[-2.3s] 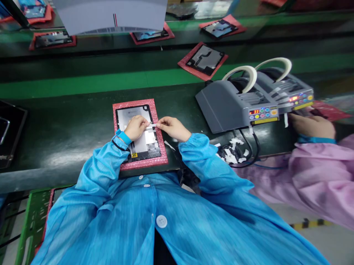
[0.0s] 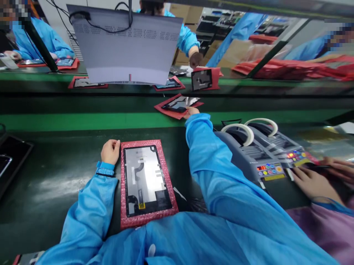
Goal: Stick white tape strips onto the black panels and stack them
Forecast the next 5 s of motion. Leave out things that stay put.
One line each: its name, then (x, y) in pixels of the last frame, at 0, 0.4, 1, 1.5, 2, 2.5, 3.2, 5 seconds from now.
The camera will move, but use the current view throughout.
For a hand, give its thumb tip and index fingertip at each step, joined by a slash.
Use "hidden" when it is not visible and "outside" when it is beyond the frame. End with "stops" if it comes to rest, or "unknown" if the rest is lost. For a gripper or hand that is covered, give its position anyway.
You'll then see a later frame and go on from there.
black panel on pink bubble wrap: hidden (163, 118) (146, 170) (147, 170) (145, 169) (147, 172) stops
white tape strip: hidden hidden hidden hidden (268, 197) (269, 189) (143, 161) hidden

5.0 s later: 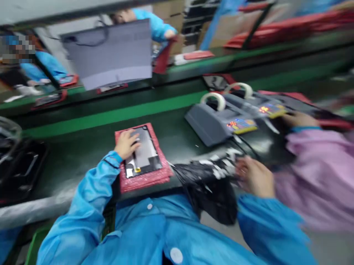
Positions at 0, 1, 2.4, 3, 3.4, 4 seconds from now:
white tape strip: hidden (259, 137) (161, 131) (157, 135) (154, 135) (149, 142)
white tape strip: hidden (242, 139) (154, 145) (153, 147) stops
left hand: (139, 145)/(139, 137) (149, 144)/(150, 138) (151, 145)/(148, 148) (150, 146)/(149, 150) (149, 148)/(148, 151) (146, 140)/(145, 142)
right hand: (241, 154)/(237, 162) (252, 135)/(253, 142) (155, 144)/(163, 135) (155, 146)/(159, 138) (154, 149)/(157, 137) (151, 145)/(153, 142)

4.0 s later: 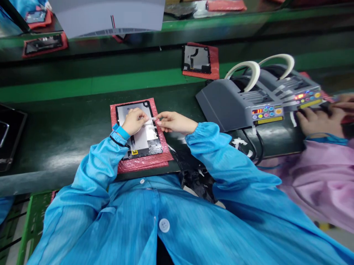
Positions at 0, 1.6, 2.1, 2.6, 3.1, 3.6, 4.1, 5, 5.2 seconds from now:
black panel on pink bubble wrap: (199, 60) (199, 60) (166, 55) (149, 55) (133, 129) (138, 122) (139, 131) (136, 132) (135, 132)
left hand: (147, 118)/(146, 121) (148, 127)/(147, 127) (102, 106)/(104, 109) (104, 99)/(103, 101) (124, 125)/(123, 122) (117, 130)/(116, 134) (118, 136)/(118, 141) (115, 138)/(112, 144) (114, 139)/(113, 144)
right hand: (153, 125)/(156, 122) (161, 127)/(153, 125) (174, 63)/(180, 66) (162, 58)/(164, 60) (155, 118)/(161, 119) (157, 119)/(159, 118) (156, 127)/(157, 126) (161, 133)/(163, 137) (161, 139)/(163, 144)

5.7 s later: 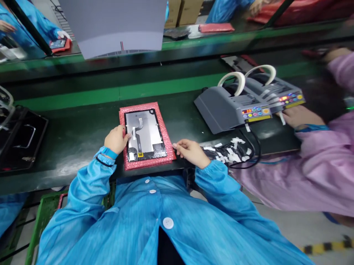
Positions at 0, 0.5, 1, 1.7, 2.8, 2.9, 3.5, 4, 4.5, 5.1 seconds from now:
white tape strip: (247, 127) (247, 123) (251, 125) (140, 123) stops
white tape strip: hidden hidden hidden (243, 126) (243, 126) (243, 126) (261, 126) (279, 122) (221, 111) (173, 111)
white tape strip: hidden hidden hidden hidden hidden hidden hidden (253, 124) (200, 128) (164, 127)
left hand: (128, 134)/(126, 131) (139, 128)/(143, 127) (140, 130)/(143, 127) (138, 135)/(143, 129) (138, 135)/(141, 125) (139, 136)/(140, 125) (158, 129)/(161, 118) (164, 130)/(166, 123) (186, 130)/(180, 126) (163, 126)/(158, 131)
right hand: (171, 145)/(176, 150) (253, 122)/(249, 128) (253, 128)/(254, 131) (143, 122)/(144, 124) (149, 129)/(146, 126) (162, 128)/(156, 128) (262, 124)/(260, 131) (261, 120)/(269, 128) (203, 128)/(218, 118) (166, 126)/(175, 116)

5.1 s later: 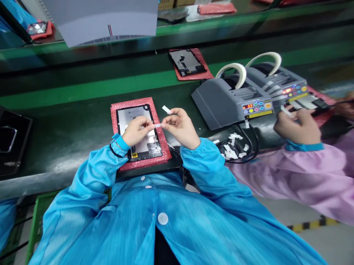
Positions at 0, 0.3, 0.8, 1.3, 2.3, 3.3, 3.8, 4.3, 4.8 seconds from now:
black panel on pink bubble wrap: (188, 63) (188, 63) (188, 63) (188, 63) (188, 63) (148, 65) (140, 63) (126, 111) (135, 129)
white tape strip: (166, 110) (164, 112) (161, 116) (162, 118) (152, 124) hidden hidden hidden hidden
left hand: (156, 125)/(151, 130) (152, 126)/(149, 130) (151, 129)/(148, 133) (149, 130)/(146, 130) (148, 125)/(147, 129) (120, 111)/(118, 110) (104, 109)/(104, 110) (109, 104)/(111, 105) (120, 119)/(116, 121)
right hand: (159, 125)/(169, 114) (156, 126)/(166, 116) (157, 129)/(163, 120) (156, 129)/(165, 120) (154, 125)/(156, 127) (165, 84)/(163, 83) (148, 63)/(147, 63) (146, 119)/(144, 110) (150, 140)/(152, 131)

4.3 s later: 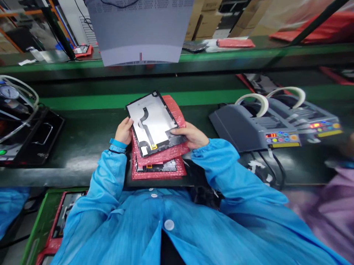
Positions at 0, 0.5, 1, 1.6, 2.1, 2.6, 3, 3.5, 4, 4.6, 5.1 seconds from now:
black panel on pink bubble wrap: (154, 124) (156, 141) stops
white tape strip: hidden (274, 154) (274, 154) (263, 151) (151, 128) (152, 128) (152, 128) hidden hidden hidden hidden
white tape strip: hidden hidden hidden hidden hidden hidden (271, 153) (271, 153) (297, 153) (316, 154) (198, 127)
white tape strip: hidden hidden hidden hidden hidden hidden hidden hidden hidden (279, 151) (183, 142)
left hand: (135, 115)/(135, 116) (140, 129)/(136, 130) (134, 132)/(132, 128) (141, 133)/(143, 132) (146, 137)/(152, 134) (146, 137)/(152, 132) (147, 137)/(152, 131) (158, 140)/(155, 130) (155, 138)/(151, 127) (170, 137)/(168, 127) (181, 141)/(175, 144)
right hand: (169, 134)/(167, 125) (168, 153)/(170, 145) (225, 148)/(224, 155) (259, 149)/(258, 155) (154, 126)/(155, 130) (153, 128)/(154, 130) (161, 127)/(163, 128) (281, 156)/(275, 161) (299, 155)/(289, 160) (279, 151)/(308, 161) (187, 144)/(197, 135)

